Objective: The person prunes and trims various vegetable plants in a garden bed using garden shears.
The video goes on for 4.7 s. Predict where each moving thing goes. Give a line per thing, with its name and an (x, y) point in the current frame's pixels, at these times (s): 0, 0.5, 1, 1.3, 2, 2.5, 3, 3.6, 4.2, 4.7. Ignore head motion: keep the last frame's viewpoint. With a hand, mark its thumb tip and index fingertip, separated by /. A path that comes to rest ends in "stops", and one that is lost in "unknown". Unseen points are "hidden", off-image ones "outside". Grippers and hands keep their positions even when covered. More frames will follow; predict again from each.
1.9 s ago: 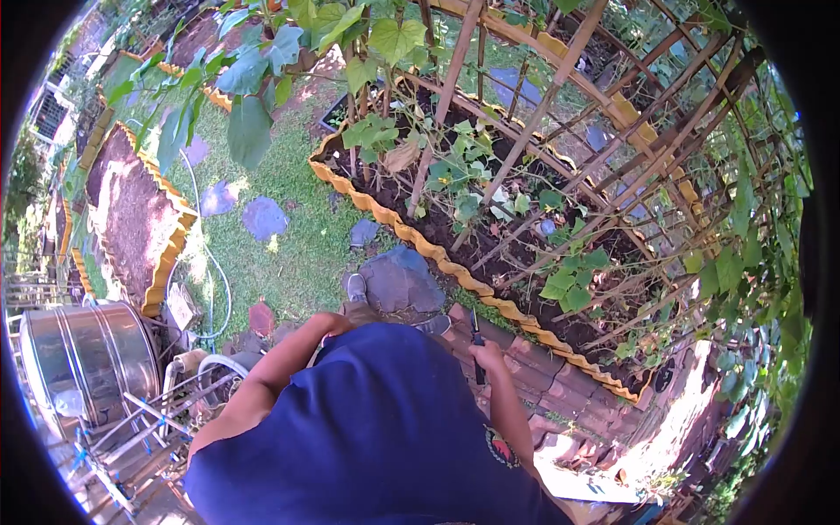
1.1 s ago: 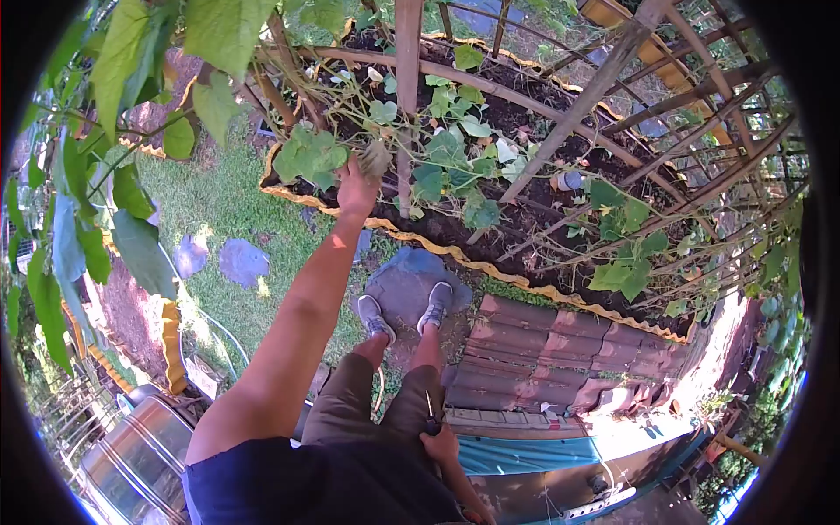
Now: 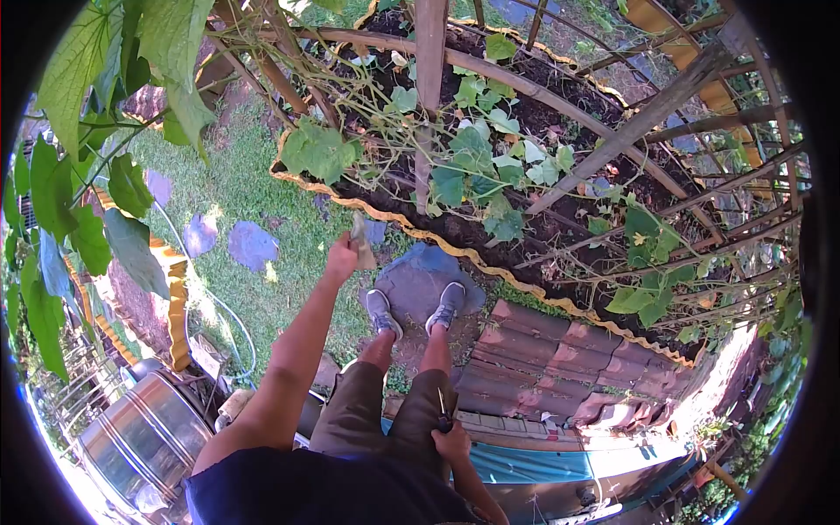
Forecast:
black-handled garden shears: (445, 420) (447, 416) (461, 410) (467, 408) (417, 172) (329, 77) (322, 28) (305, 29) (358, 108) (250, 39)
dried brown leaf: (361, 243) (486, 210) hidden hidden hidden hidden hidden hidden hidden hidden
bunch of green vine leaves: (177, 46) (177, 46) (177, 46) (177, 46) (177, 46) (177, 46) (177, 46) (238, 4) (173, 134) (192, 114)
left hand: (358, 239)/(357, 237) (475, 188)/(483, 174) outside (484, 258)/(487, 244) (182, 96)/(127, 47) (164, 132)/(112, 87) (158, 138)/(109, 89) (163, 124)/(119, 63) (104, 249)/(80, 228) (117, 230)/(94, 208)
right hand: (433, 432)/(453, 423) (437, 428)/(455, 420) (449, 425)/(467, 415) (454, 422)/(471, 413) (409, 195)/(405, 181) (329, 87)/(323, 99) (310, 44)/(316, 58) (297, 67)/(339, 48) (346, 136)/(378, 111) (244, 82)/(271, 57)

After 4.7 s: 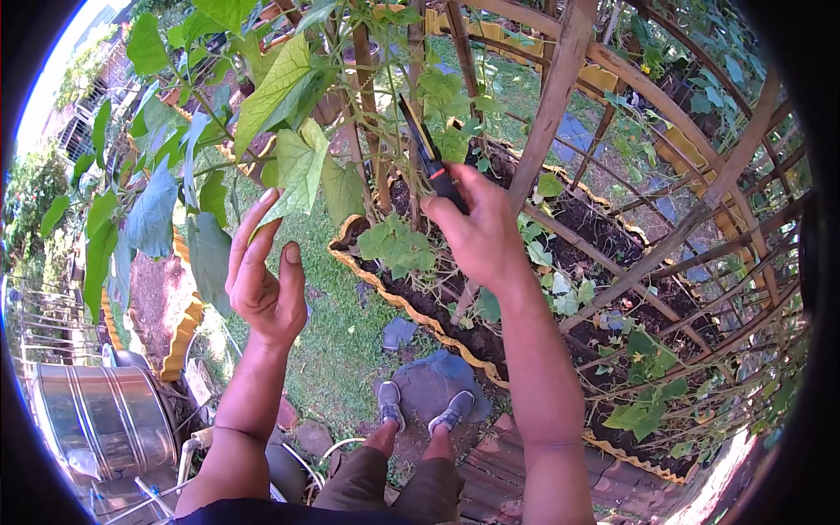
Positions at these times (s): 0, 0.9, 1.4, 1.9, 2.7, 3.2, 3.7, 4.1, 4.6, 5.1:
black-handled garden shears: (434, 168) (455, 212) (409, 177) (426, 164) (424, 172) (447, 369) (416, 234) (408, 219) (432, 385) (423, 447)
bunch of green vine leaves: (298, 171) (231, 212) (250, 212) (233, 228) (237, 173) (329, 330) (368, 254) (348, 232) (332, 352) (386, 380)
left hand: (289, 245)/(279, 218) (239, 263)/(222, 234) (241, 272)/(228, 240) (238, 191)/(219, 194) (218, 229)/(200, 231) (306, 321)/(308, 324) (352, 217)/(329, 183) (333, 215)/(328, 202) (327, 332)/(316, 323) (382, 368)/(377, 358)
right hand: (432, 199)/(437, 183) (450, 238)/(449, 220) (411, 208)/(411, 202) (419, 176)/(415, 185) (419, 185)/(417, 185) (443, 370)/(442, 370) (410, 243)/(407, 248) (402, 218)/(400, 225) (429, 372)/(427, 370) (418, 441)/(417, 440)

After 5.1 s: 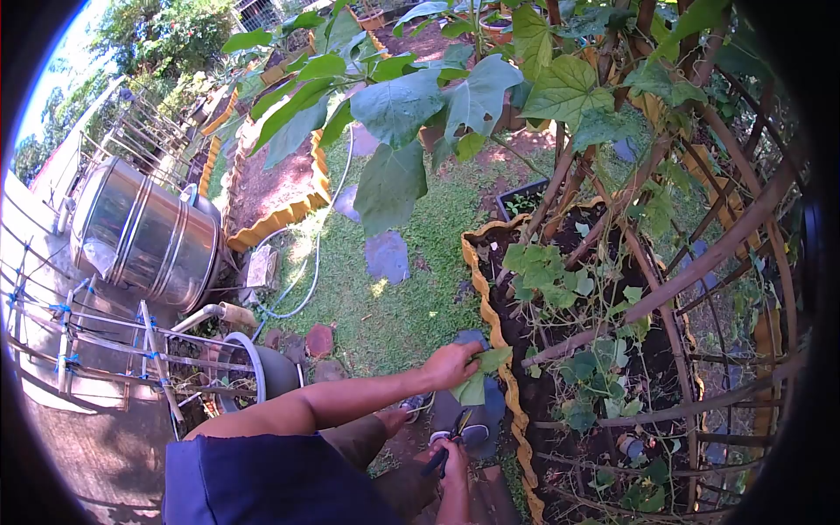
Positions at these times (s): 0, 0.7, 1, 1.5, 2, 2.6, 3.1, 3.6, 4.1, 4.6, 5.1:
black-handled garden shears: (445, 449) (447, 484) (440, 501) (462, 498) (469, 464) (471, 479) (446, 484) (392, 441) hidden hidden hidden
bunch of green vine leaves: (478, 375) (624, 402) (744, 338) hidden hidden hidden hidden hidden hidden hidden hidden
left hand: (478, 363)/(478, 352) (630, 377)/(636, 370) (756, 314)/(758, 303) (727, 297)/(734, 267) (568, 458)/(574, 444) (420, 403)/(422, 399) (415, 434)/(420, 431) (356, 397)/(356, 395) (364, 373)/(364, 373) (387, 407)/(386, 404) (354, 431)/(353, 428)
right hand: (446, 441)/(443, 439) (447, 476)/(446, 475) (453, 485)/(451, 486) (466, 481)/(460, 491) (477, 456)/(470, 460) (458, 473)/(462, 473) (446, 471)/(447, 470) (427, 397)/(430, 399) (400, 352)/(404, 355) (420, 398)/(421, 399) (407, 405)/(408, 405)

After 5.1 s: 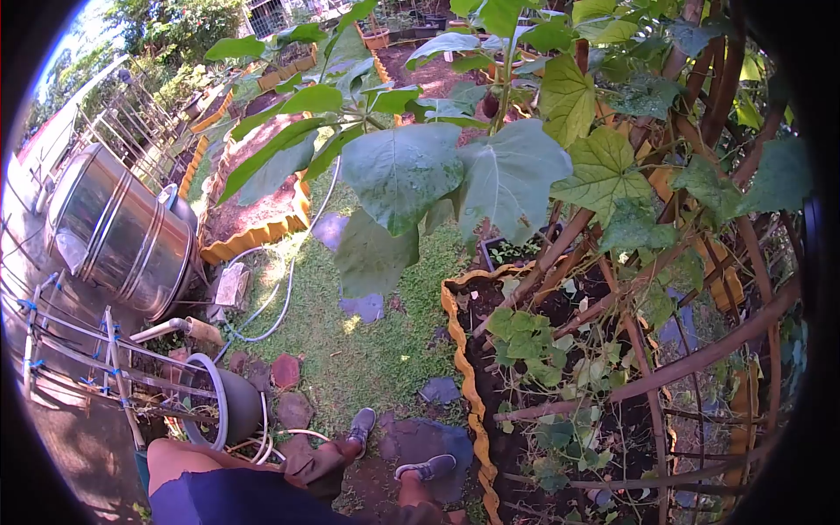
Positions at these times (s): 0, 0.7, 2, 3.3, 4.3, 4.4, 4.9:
black-handled garden shears: hidden (393, 451) (423, 406) (468, 245) (477, 246) (471, 264) (462, 402)
small oval green leaf: (467, 193) (467, 193) (467, 193) (467, 193) (480, 208) (475, 236) (499, 281)
left hand: (321, 483)/(319, 478) (341, 445)/(351, 439) (382, 374)/(386, 372) (461, 234)/(461, 209) (462, 235)/(460, 216) (463, 247)/(460, 237) (492, 285)/(500, 271)
right hand: (376, 463)/(377, 462) (386, 454)/(387, 452) (411, 409)/(419, 407) (459, 235)/(472, 250) (466, 236)/(480, 246) (465, 256)/(475, 270) (455, 401)/(460, 401)

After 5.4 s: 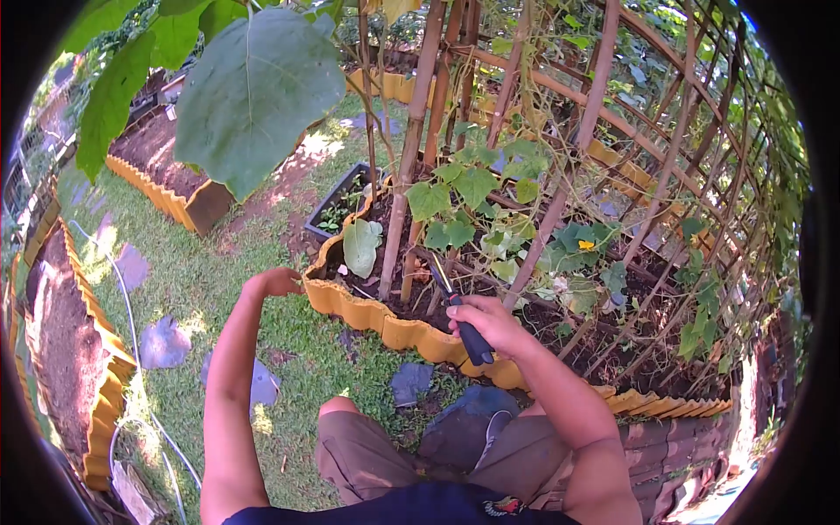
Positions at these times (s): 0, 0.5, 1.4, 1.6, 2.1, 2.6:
black-handled garden shears: (455, 306) (480, 161) (458, 30) (460, 25) (460, 27) (439, 55)
withered yellow leaf: (396, 9) (396, 9) (396, 9) (405, 1) (407, 15) (386, 72)
left hand: (302, 293)/(300, 279) (368, 262)/(372, 224) (414, 47)/(399, 11) (414, 50)/(403, 13) (406, 51)/(392, 32) (379, 43)/(374, 30)
right hand: (452, 308)/(449, 315) (477, 152)/(466, 166) (474, 12)/(449, 23) (476, 9)/(455, 19) (475, 12)/(456, 25) (438, 32)/(430, 51)

